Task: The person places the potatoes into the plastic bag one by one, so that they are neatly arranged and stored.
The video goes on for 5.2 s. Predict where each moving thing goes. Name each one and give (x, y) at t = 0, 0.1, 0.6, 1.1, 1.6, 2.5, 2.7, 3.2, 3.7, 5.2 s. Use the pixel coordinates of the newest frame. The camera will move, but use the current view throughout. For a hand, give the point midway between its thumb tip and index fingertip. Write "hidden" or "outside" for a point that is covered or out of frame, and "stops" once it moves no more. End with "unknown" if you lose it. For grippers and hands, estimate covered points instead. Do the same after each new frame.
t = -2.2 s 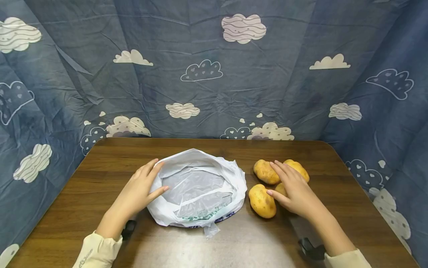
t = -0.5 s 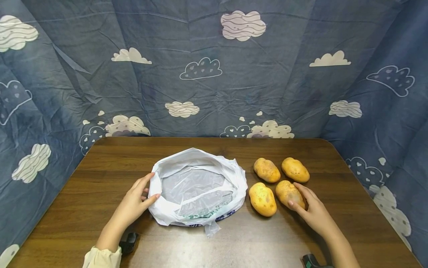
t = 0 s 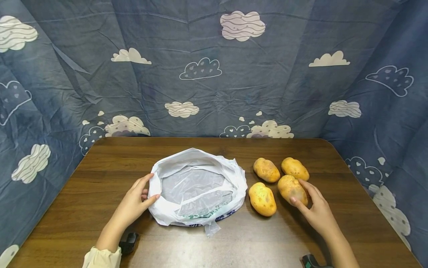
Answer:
yellow potato with a gray patch: (292, 190) (292, 188) (290, 185) (279, 178) (256, 171) (205, 172) (197, 173) (182, 173) (176, 175) (176, 178)
right hand: (299, 188) (300, 188) (299, 185) (288, 179) (264, 172) (212, 172) (203, 173) (188, 172) (183, 172) (191, 166)

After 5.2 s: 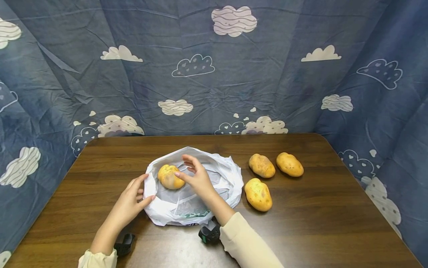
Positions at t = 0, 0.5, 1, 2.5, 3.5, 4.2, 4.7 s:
right hand: (186, 164) (201, 161) (221, 163) (260, 179) (265, 192) stops

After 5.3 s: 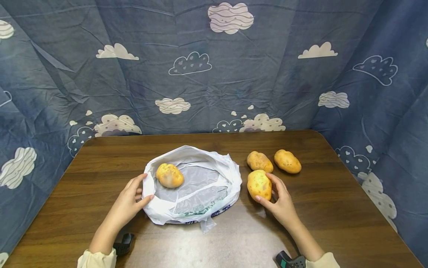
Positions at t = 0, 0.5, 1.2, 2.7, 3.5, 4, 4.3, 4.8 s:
bright yellow potato: (259, 186) (260, 182) (254, 175) (216, 164) (197, 165) (192, 166) stops
right hand: (267, 184) (268, 182) (263, 175) (224, 164) (204, 163) (198, 163) stops

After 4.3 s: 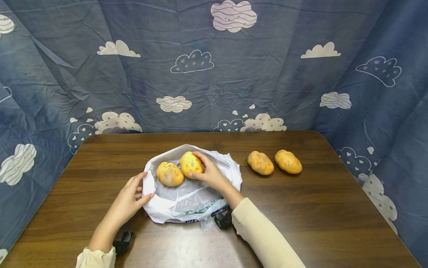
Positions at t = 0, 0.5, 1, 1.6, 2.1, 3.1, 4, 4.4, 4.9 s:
right hand: (198, 163) (198, 163) (198, 164) (200, 163) (210, 163) (243, 155) (282, 152) (295, 155) (298, 160)

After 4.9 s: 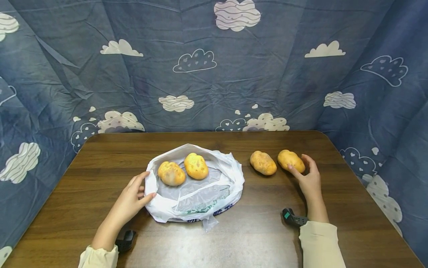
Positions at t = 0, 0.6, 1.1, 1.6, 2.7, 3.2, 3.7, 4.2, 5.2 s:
oval golden potato: (291, 162) (291, 161) (293, 158) (291, 153) (269, 146) (249, 152) (227, 163) (207, 176) (186, 187)
right hand: (301, 160) (298, 161) (300, 159) (299, 155) (278, 150) (259, 156) (237, 166) (215, 178) (195, 187)

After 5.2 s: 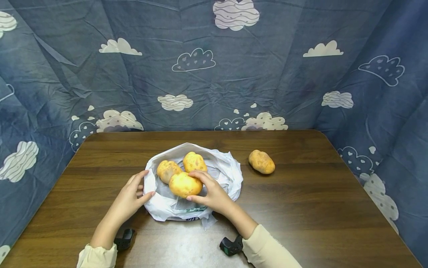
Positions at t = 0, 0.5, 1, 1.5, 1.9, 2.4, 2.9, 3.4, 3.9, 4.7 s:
oval golden potato: (185, 185) (182, 189) (178, 192) (178, 194) stops
right hand: (194, 186) (191, 188) (187, 190) (188, 190) (188, 189) (194, 179) (208, 168) (233, 154) (259, 149) (271, 155)

